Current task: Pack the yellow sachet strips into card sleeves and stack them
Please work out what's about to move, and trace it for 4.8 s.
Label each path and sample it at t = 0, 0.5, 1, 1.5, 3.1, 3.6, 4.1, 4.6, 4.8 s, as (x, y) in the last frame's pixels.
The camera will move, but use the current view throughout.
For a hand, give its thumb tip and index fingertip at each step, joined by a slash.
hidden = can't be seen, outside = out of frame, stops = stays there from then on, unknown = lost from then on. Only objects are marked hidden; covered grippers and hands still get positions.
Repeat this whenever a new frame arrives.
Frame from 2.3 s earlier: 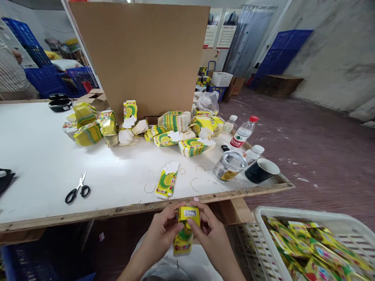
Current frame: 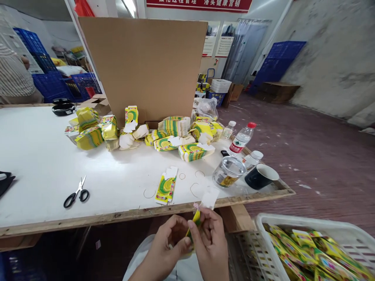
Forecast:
yellow card sleeve: (196, 222) (180, 228) (185, 242) (190, 247) hidden hidden hidden hidden hidden
yellow card sleeve: (166, 187) (166, 187) (166, 187) (166, 187) (169, 183) (168, 185) (189, 226) (177, 229) (181, 225)
left hand: (190, 235)/(191, 230) (178, 217)/(186, 218) (183, 233)/(182, 214) (187, 242)/(185, 211) (165, 193)/(161, 187) (161, 191)/(159, 190) (185, 230)/(188, 227) (176, 214)/(181, 212) (178, 221)/(172, 197)
right hand: (191, 222)/(197, 209) (190, 222)/(191, 213) (195, 223)/(190, 219) (201, 223)/(195, 214) unknown

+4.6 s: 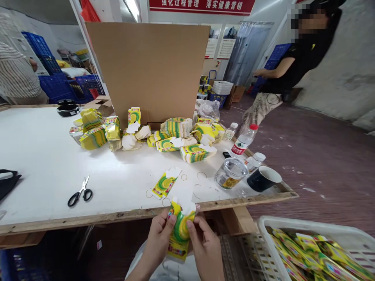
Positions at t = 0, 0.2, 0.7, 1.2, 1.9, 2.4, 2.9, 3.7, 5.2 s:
yellow card sleeve: (180, 229) (185, 224) (186, 243) (183, 229) (186, 237) (199, 238) (279, 255) hidden hidden
yellow card sleeve: (166, 183) (166, 183) (166, 183) (166, 183) (166, 183) (166, 183) (169, 183) (190, 234) (188, 236)
left hand: (179, 214)/(184, 212) (181, 221)/(175, 197) (183, 240)/(182, 208) (181, 225)/(184, 207) (185, 233)/(185, 211) (200, 239)/(200, 216) (166, 189)/(161, 181) (187, 227)/(196, 229) (188, 234)/(192, 215)
right hand: (189, 221)/(187, 219) (194, 222)/(195, 209) (197, 222)/(194, 230) (190, 224)/(190, 210) (187, 224)/(187, 209) (203, 225)/(198, 215) (267, 238)/(266, 229) (195, 225)/(198, 217) (193, 226)/(191, 213)

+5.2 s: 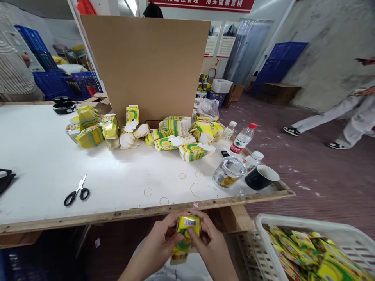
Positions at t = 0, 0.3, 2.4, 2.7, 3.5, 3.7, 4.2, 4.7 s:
bundle of flat yellow card sleeves: (132, 116) (132, 116) hidden (132, 119) (152, 183) (147, 175) (167, 183) (167, 183)
left hand: (186, 234)/(189, 214) (185, 234)/(186, 209) (149, 163)/(153, 158) (150, 164)/(154, 159) (145, 157)/(145, 155) (152, 164)/(153, 165) (134, 177)/(135, 175) (89, 193)/(82, 194)

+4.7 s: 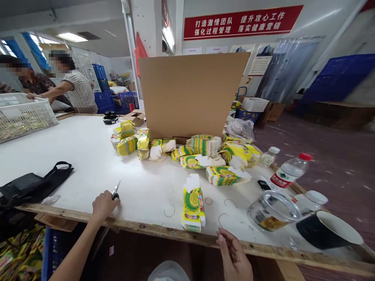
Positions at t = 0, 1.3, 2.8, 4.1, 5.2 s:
black-handled scissors: (115, 193) (206, 238) (193, 227) (190, 215) (171, 199)
left hand: (120, 197)/(114, 197) (187, 197)/(192, 197) (194, 187)/(194, 182) (188, 176)/(188, 171) (177, 195)/(177, 195)
right hand: (220, 236)/(219, 230) (204, 247)/(195, 247) (192, 230)/(182, 232) (189, 221)/(188, 212) (179, 217)/(178, 206)

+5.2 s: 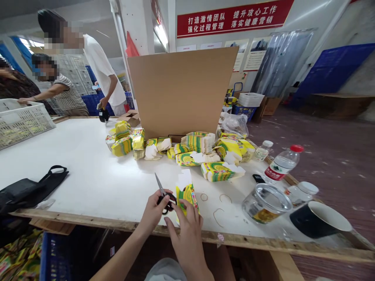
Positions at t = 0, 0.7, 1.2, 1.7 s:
black-handled scissors: (165, 197) (157, 195) stops
left hand: (170, 192)/(171, 193) (160, 192)/(161, 185) (184, 204)/(190, 195) (184, 204)/(190, 195)
right hand: (172, 214)/(172, 203) (191, 213)/(188, 216) (191, 220)/(188, 212) (193, 229)/(190, 219)

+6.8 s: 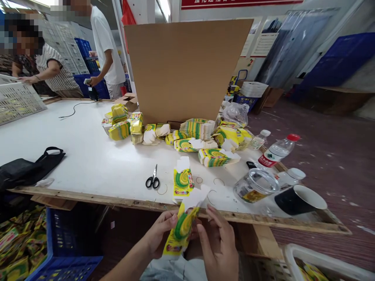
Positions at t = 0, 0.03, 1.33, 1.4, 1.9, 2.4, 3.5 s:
yellow card sleeve: (184, 225) (184, 227) (196, 254) (196, 251) (196, 245) (196, 241) hidden
left hand: (179, 217)/(192, 216) (180, 218)/(193, 216) (193, 247)/(192, 223) (193, 243)/(192, 210) (195, 238)/(201, 220) (197, 237)/(201, 219) (188, 205)/(189, 184)
right hand: (199, 225)/(203, 212) (198, 226)/(201, 211) (206, 229)/(203, 230) (208, 227)/(206, 214) (201, 232)/(201, 221) (201, 232)/(203, 219) unknown

